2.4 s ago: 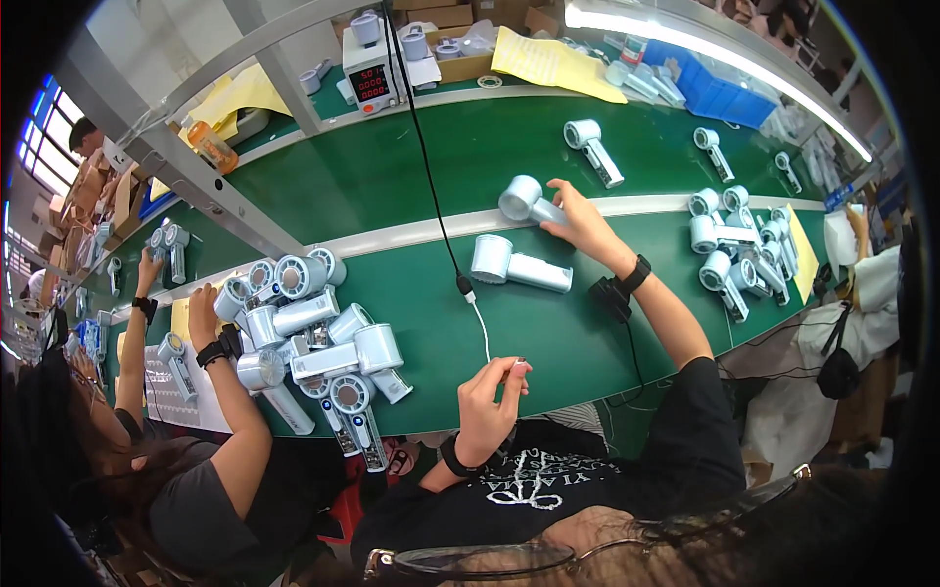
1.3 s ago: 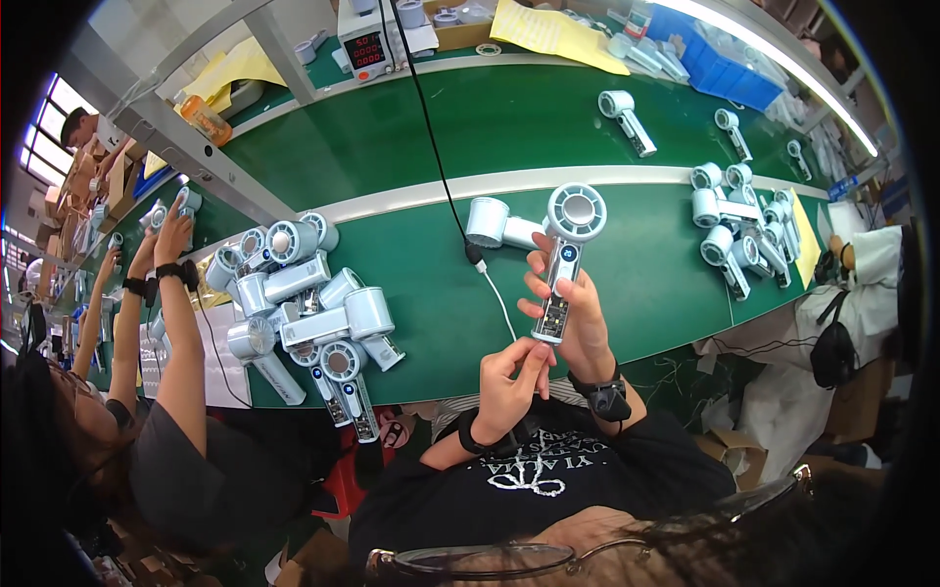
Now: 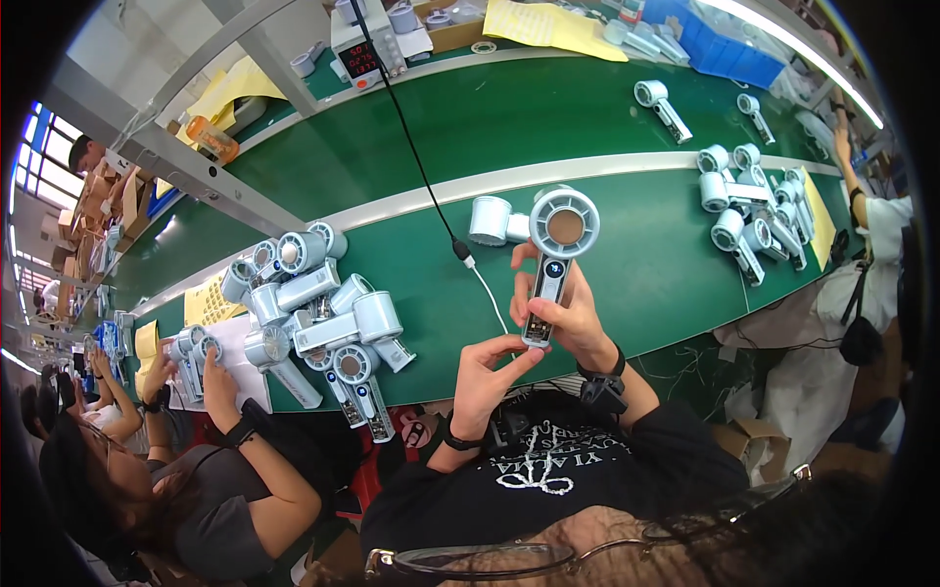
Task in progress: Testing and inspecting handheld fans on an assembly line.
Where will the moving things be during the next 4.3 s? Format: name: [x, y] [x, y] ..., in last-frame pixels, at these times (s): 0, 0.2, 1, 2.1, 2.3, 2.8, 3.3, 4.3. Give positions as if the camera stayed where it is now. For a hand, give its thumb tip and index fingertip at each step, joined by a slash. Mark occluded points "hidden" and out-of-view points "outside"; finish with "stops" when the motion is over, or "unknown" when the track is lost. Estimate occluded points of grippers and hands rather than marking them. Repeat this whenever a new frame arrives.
light blue handheld fan: [555, 261] [559, 263] [555, 269] [662, 134] stops
light blue handheld fan: [505, 225] [505, 225] [505, 225] [539, 213] [572, 227] [581, 265] [576, 268] [578, 279]
left hand: [538, 354]/[541, 343] [537, 355]/[539, 345] [510, 337]/[508, 338] [494, 332]/[501, 330] [528, 338]/[536, 336] [561, 351]/[565, 349] [551, 347]/[555, 350] [548, 361]/[546, 353]
right hand: [532, 304]/[524, 240] [533, 304]/[531, 238] [544, 288]/[541, 255] [548, 239]/[545, 211] [583, 241]/[558, 224] [580, 294]/[558, 252] [568, 291]/[556, 253] [555, 317]/[563, 241]

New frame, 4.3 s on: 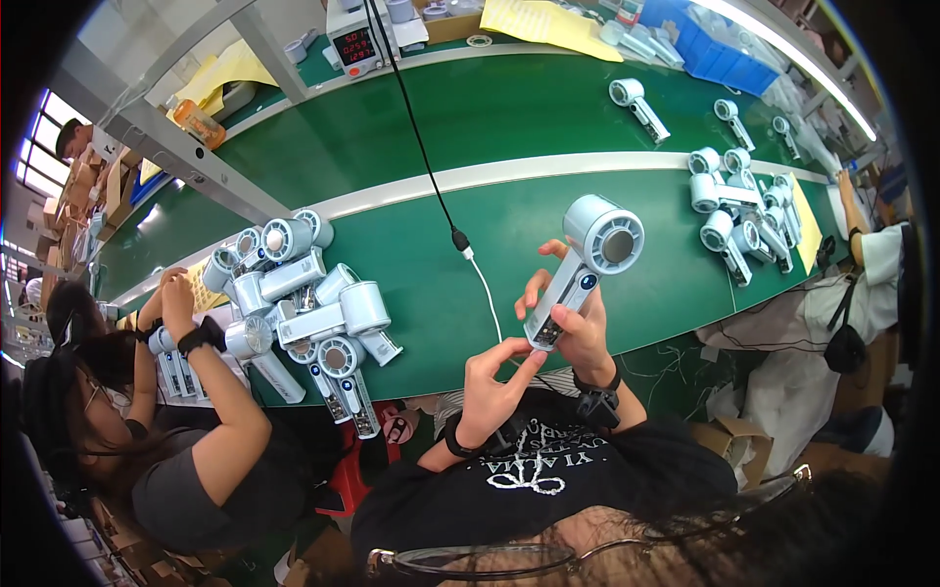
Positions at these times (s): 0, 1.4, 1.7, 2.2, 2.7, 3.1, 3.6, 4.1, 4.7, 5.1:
light blue handheld fan: [582, 270] [541, 99] [516, 131] stops
light blue handheld fan: [347, 382] [347, 382] [347, 382] [347, 382] [357, 383] [470, 300] [537, 282] [546, 278] [524, 265] [527, 270]
left hand: [540, 356]/[538, 347] [532, 350]/[532, 342] [489, 355]/[489, 349] [469, 406]/[460, 402] [472, 406]/[465, 402] [449, 393]/[444, 389] [486, 347]/[480, 344] [491, 345]/[488, 341] [486, 341]/[488, 334] [487, 350]/[489, 340]
right hand: [551, 310]/[559, 234] [549, 110]/[556, 86] [414, 293]/[382, 225] [360, 389]/[326, 398] [376, 399]/[358, 404] [495, 312]/[459, 325] [547, 294]/[510, 292] [538, 309]/[511, 304] [516, 302]/[540, 226] [513, 313]/[549, 228]

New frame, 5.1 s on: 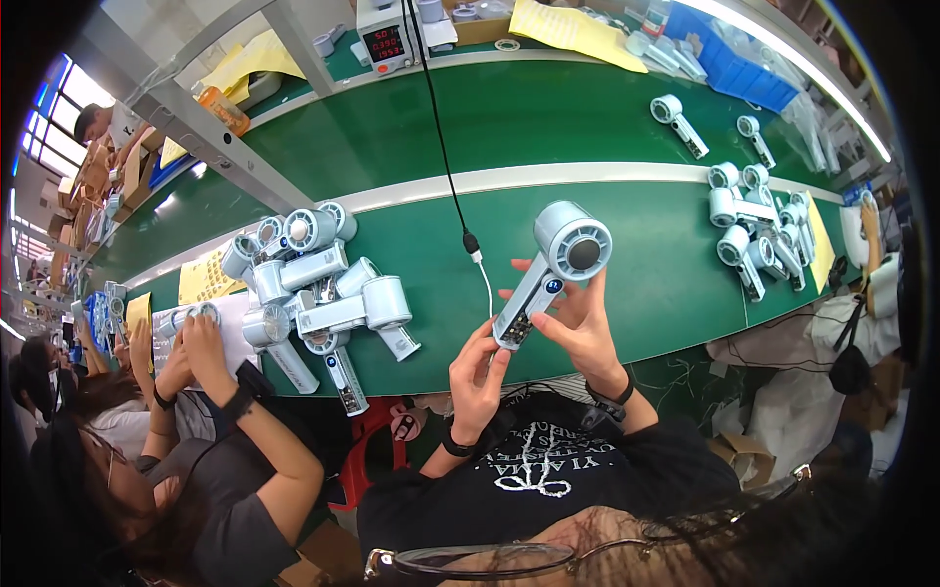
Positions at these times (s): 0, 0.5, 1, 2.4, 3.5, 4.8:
light blue handheld fan: [552, 271] [561, 274] [577, 268] [683, 113] stops
light blue handheld fan: [358, 308] [358, 308] [358, 308] [479, 255] [559, 270] [572, 270]
left hand: [505, 351]/[508, 341] [519, 358]/[519, 345] [536, 352]/[530, 344] [459, 357]/[453, 353] [533, 339]/[532, 337] [525, 347]/[530, 345]
right hand: [534, 315]/[573, 233] [540, 318]/[603, 225] [565, 266]/[581, 226] [480, 299]/[484, 220] [566, 283]/[578, 229] [551, 307]/[623, 213]

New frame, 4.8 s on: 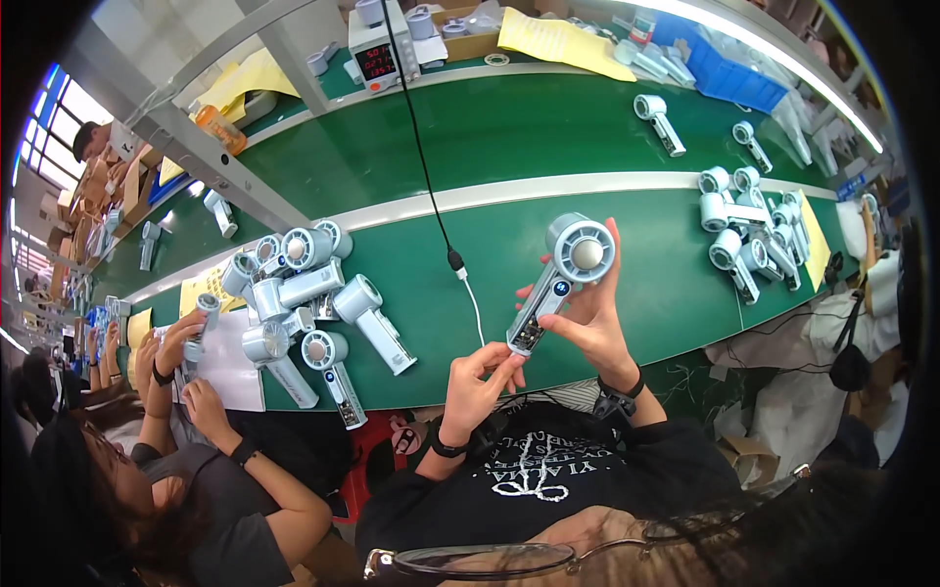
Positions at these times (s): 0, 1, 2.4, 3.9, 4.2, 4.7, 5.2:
light blue handheld fan: [561, 282] [549, 287] [663, 107] stops
light blue handheld fan: [305, 247] [305, 247] [310, 233] [559, 290] stops
left hand: [519, 358]/[524, 357] [498, 347]/[503, 358] [388, 364]/[396, 361] [515, 358]/[513, 358] [509, 357]/[504, 356] [508, 356]/[508, 357] [518, 363]/[518, 360]
right hand: [543, 318]/[612, 223] [535, 318]/[612, 245] [329, 255]/[320, 206] [557, 313]/[567, 247] [546, 327]/[606, 229] [542, 330]/[609, 230] [544, 330]/[607, 218]

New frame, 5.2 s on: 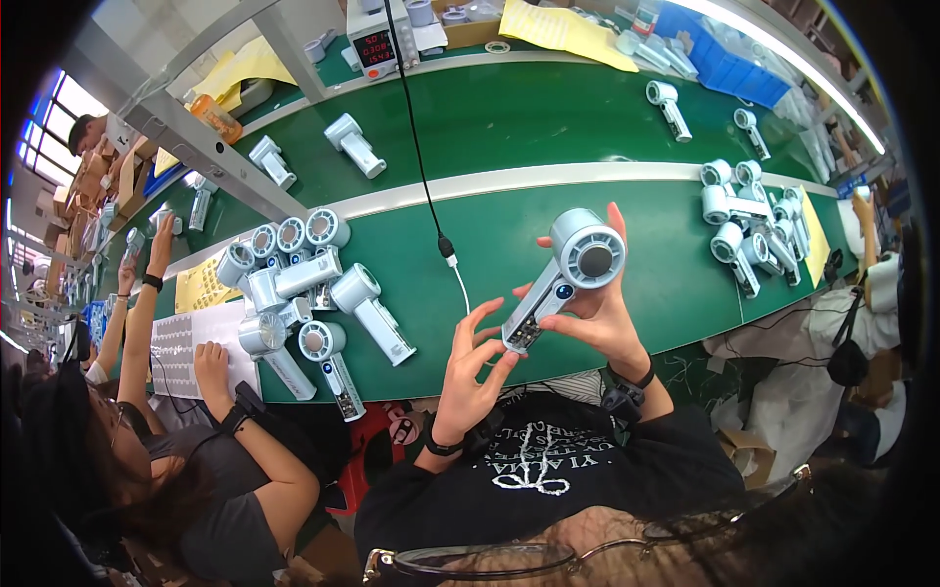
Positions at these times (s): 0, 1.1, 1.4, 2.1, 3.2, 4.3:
light blue handheld fan: [564, 276] [496, 97] [686, 119] stops
light blue handheld fan: [352, 144] [352, 144] [378, 123] [568, 222] [603, 250] [592, 222]
left hand: [518, 355]/[518, 352] [493, 340]/[487, 334] [482, 334]/[483, 329] [549, 332]/[552, 325] [539, 336]/[543, 333] [536, 344]/[537, 342]
right hand: [545, 321]/[610, 209] [501, 110]/[517, 74] [416, 147]/[427, 117] [588, 249]/[566, 203] [547, 300]/[564, 229] [570, 266]/[576, 210]

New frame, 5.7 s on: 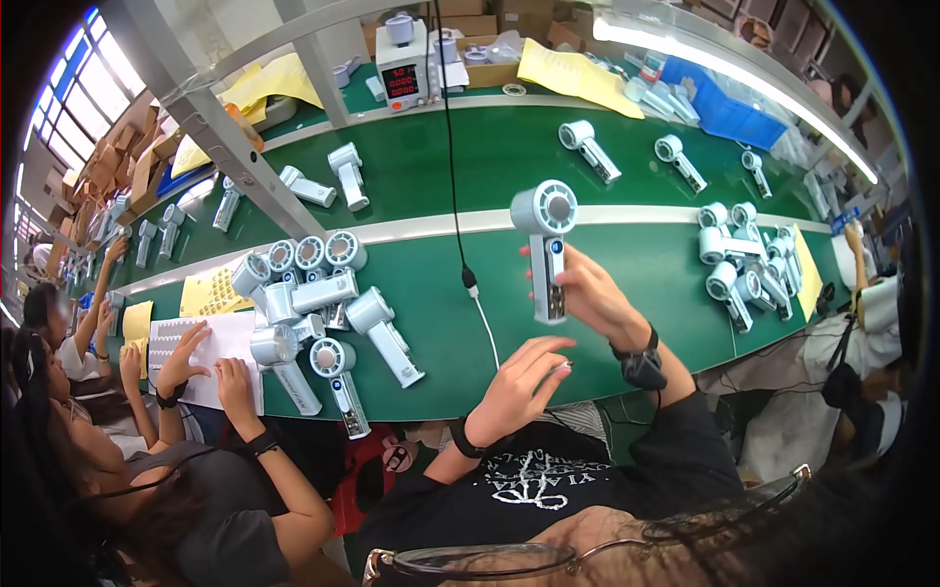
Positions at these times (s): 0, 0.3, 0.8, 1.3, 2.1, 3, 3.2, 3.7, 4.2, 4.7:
light blue handheld fan: [546, 245] [582, 281] [577, 285] [585, 284] [580, 278] [575, 143] stops
light blue handheld fan: [348, 173] [348, 173] [348, 173] [348, 173] [348, 173] [348, 173] [450, 134] [552, 201] [578, 259] [588, 268]
left hand: [566, 367]/[565, 361] [577, 385]/[577, 380] [548, 369]/[547, 372] [541, 369]/[542, 373] [539, 363]/[541, 369] [518, 353]/[520, 360] [514, 354]/[516, 361] [542, 351]/[546, 358] [560, 347]/[558, 345] [544, 351]/[545, 355]
right hand: [558, 274]/[532, 242] [583, 313]/[555, 275] [571, 316]/[551, 284] [551, 332]/[563, 280] [552, 324]/[556, 280] [483, 162]/[505, 136] [466, 174]/[483, 152] [563, 247]/[550, 216] [568, 293]/[549, 265] [546, 315]/[569, 266]

